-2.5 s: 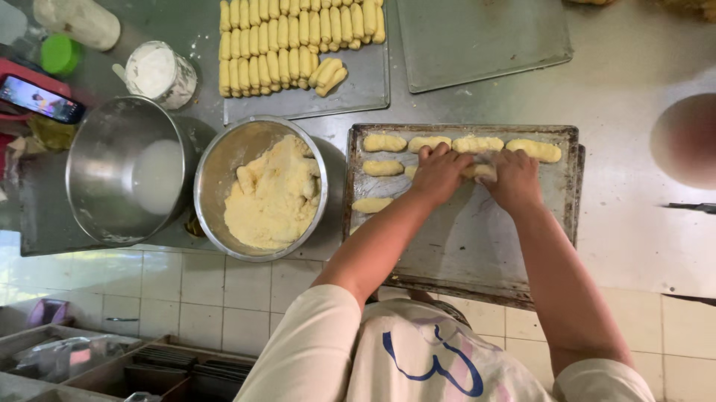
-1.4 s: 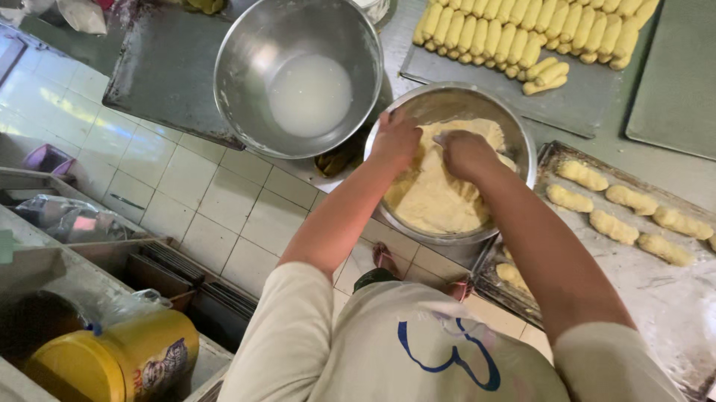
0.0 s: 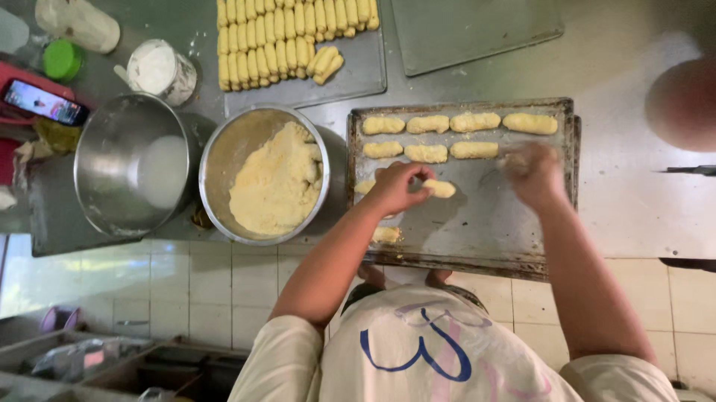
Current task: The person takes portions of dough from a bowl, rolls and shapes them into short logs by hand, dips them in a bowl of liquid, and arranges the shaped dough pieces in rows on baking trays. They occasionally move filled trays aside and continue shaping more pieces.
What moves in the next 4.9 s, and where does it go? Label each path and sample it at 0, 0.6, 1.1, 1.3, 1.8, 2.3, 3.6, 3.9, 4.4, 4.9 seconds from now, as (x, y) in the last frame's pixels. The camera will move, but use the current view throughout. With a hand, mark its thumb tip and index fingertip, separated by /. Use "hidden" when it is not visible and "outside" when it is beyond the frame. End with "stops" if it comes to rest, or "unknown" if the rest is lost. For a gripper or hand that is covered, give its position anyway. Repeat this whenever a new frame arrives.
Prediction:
steel bowl of yellow crumbs: (264, 174) (264, 174) (258, 177) (252, 180) (265, 176) (307, 173) (266, 174) stops
crumb-coated dough log: (517, 163) (535, 156) stops
crumb-coated dough log: hidden hidden hidden hidden hidden hidden hidden (321, 192) (482, 173) hidden
crumb-coated dough log: hidden hidden hidden hidden hidden hidden hidden (277, 203) (284, 208) (504, 187)
left hand: (431, 192)/(431, 177) (381, 193)/(392, 180) (255, 209)/(255, 198) (255, 211)/(254, 200) (244, 205)/(233, 184) (278, 222)/(278, 212) (284, 201)/(293, 188) (291, 210)/(288, 195) (300, 214)/(291, 195) (492, 199)/(489, 177)
right hand: (506, 167)/(506, 155) (427, 221)/(425, 189) (335, 175)/(333, 146) (330, 164)/(346, 144) (329, 143)/(342, 119) (327, 148)/(344, 132) (351, 213)/(351, 200) (324, 203)/(318, 184) (486, 170)/(488, 159) (516, 191)/(506, 179)

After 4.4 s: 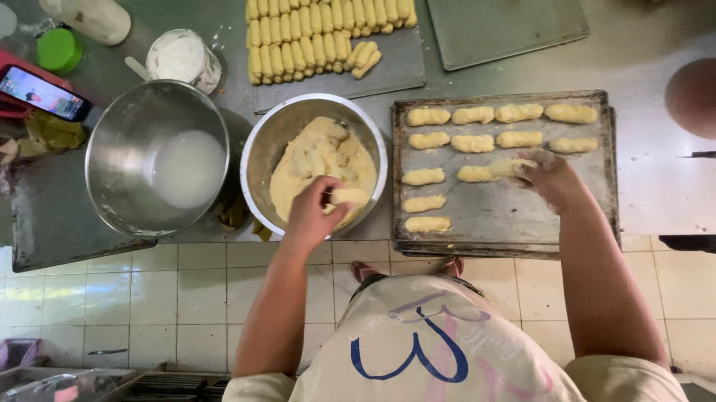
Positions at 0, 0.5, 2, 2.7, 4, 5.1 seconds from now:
crumb-coated dough log: (347, 197) (548, 176) hidden (572, 176) stops
crumb-coated dough log: hidden hidden (307, 166) (376, 182) (473, 203) (473, 203)
crumb-coated dough log: hidden hidden (341, 162) (481, 177) hidden (523, 200)
left hand: (349, 207)/(339, 188) (531, 189)/(527, 169) (314, 168)/(312, 157) (379, 190)/(376, 175) (409, 183)/(414, 162) (302, 175)/(297, 161)
right hand: (517, 165)/(515, 155) (551, 181)/(539, 171) (342, 165)/(336, 153) (502, 173)/(496, 172) (489, 181)/(481, 162) (570, 195)/(571, 183)

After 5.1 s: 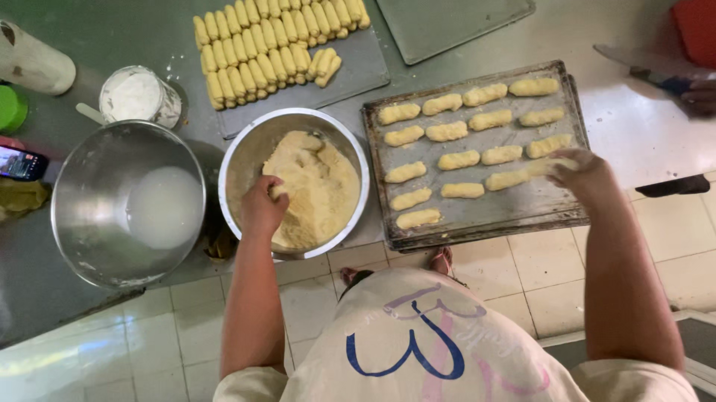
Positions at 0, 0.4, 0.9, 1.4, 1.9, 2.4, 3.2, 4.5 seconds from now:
crumb-coated dough log: (548, 166) (565, 175) stops
crumb-coated dough log: (276, 191) (430, 191) (463, 219) (451, 216) (460, 215) stops
crumb-coated dough log: hidden hidden hidden hidden hidden hidden (345, 151) (520, 200)
left hand: (286, 195)/(278, 181) (420, 202)/(413, 185) (445, 229)/(448, 218) (444, 208)/(445, 199) (434, 223)/(443, 210) (394, 201)/(398, 184) (273, 210)/(277, 200) (399, 198)/(399, 183)
right hand: (551, 165)/(550, 153) (507, 195)/(503, 184) (473, 222)/(472, 212) (457, 231)/(452, 220) (478, 213)/(475, 204) (460, 214)/(456, 184) (345, 156)/(354, 140) (549, 150)/(548, 145)

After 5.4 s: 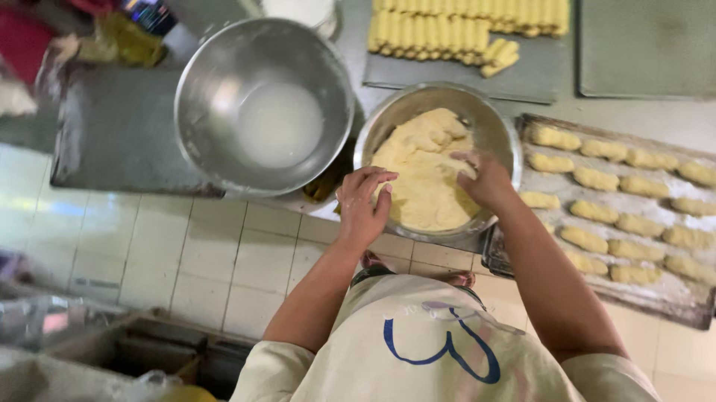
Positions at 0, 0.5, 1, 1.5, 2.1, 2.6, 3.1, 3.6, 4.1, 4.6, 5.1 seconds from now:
worn metal baking tray: (615, 214) (615, 214) (615, 214) (615, 214) (615, 214) (615, 214) (615, 214) (581, 203) (576, 202) (584, 216) outside
crumb-coated dough log: (461, 169) (648, 245) (646, 282) (659, 285) (676, 290) stops
left hand: (388, 191)/(393, 179) (453, 202)/(462, 194) (584, 276)/(598, 261) (582, 276)/(604, 261) (486, 251)/(495, 236) (416, 232)/(421, 217) (469, 274)/(480, 260) (463, 226)/(446, 198) (451, 204)/(441, 197) (454, 191)/(455, 189) (622, 245)/(637, 245)
right hand: (458, 175)/(455, 155) (648, 253)/(649, 240) (646, 277)/(657, 261) (600, 275)/(631, 243) (572, 233)/(601, 201) (552, 187)/(576, 157) (561, 181)/(593, 148) (668, 271)/(673, 273) (653, 263)/(650, 263) (680, 287)/(669, 280) outside

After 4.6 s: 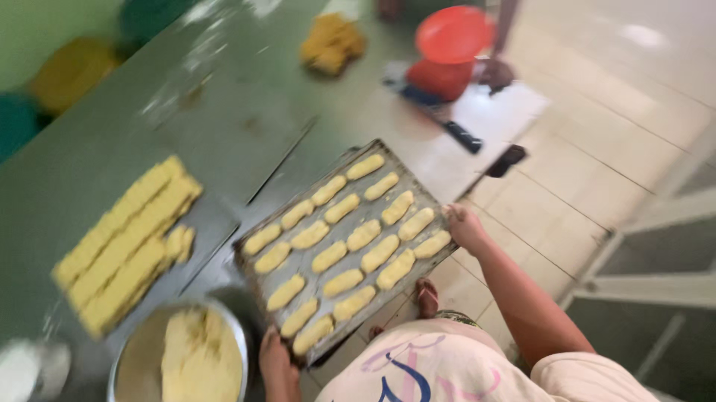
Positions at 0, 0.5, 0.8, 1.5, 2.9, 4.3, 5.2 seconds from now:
worn metal baking tray: (347, 248) (467, 233) (565, 196) (576, 71) outside hidden hidden
steel bowl of yellow crumbs: (182, 363) (182, 363) (182, 363) (182, 363) (182, 363) (182, 363) (171, 379)
left hand: (273, 325)/(280, 317) (358, 257)/(377, 237) (443, 218)/(464, 200) (472, 141)/(479, 111) outside outside outside
right hand: (446, 209)/(444, 208) (624, 249)/(608, 241) outside/(715, 227) (692, 260)/(685, 265) (626, 232)/(617, 226) (208, 315)/(206, 306) (243, 318)/(230, 321)

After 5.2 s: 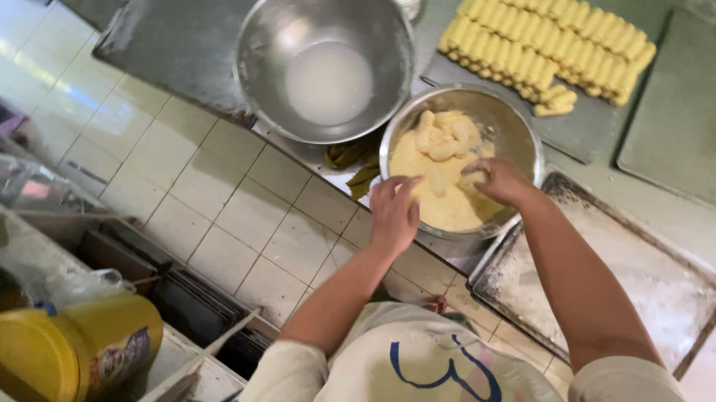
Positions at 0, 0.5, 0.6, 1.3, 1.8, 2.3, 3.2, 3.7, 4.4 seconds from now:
crumb-coated dough log: (474, 178) (579, 205) (554, 206) (579, 226) (622, 234) stops
crumb-coated dough log: hidden (440, 166) (484, 163) (559, 211) (578, 210) stops
crumb-coated dough log: hidden hidden hidden hidden hidden (437, 149) (658, 254) (652, 261) (663, 259)
crumb-coated dough log: hidden hidden hidden hidden hidden (468, 139) (713, 271) (703, 284) (706, 284)
left hand: (414, 204)/(416, 176) (435, 177)/(438, 159) (468, 178)/(468, 154) (530, 203)/(545, 199) (463, 148)/(467, 136) (416, 155)/(428, 144) (624, 252)/(621, 231) (609, 258)/(626, 251) (429, 159)/(428, 153)
right hand: (475, 187)/(465, 171) (570, 210)/(573, 195) (548, 211)/(555, 197) (567, 234)/(573, 221) (568, 213)/(577, 190) (445, 154)/(454, 152) (616, 264)/(622, 244) (643, 282)/(663, 267) (496, 151)/(492, 131)

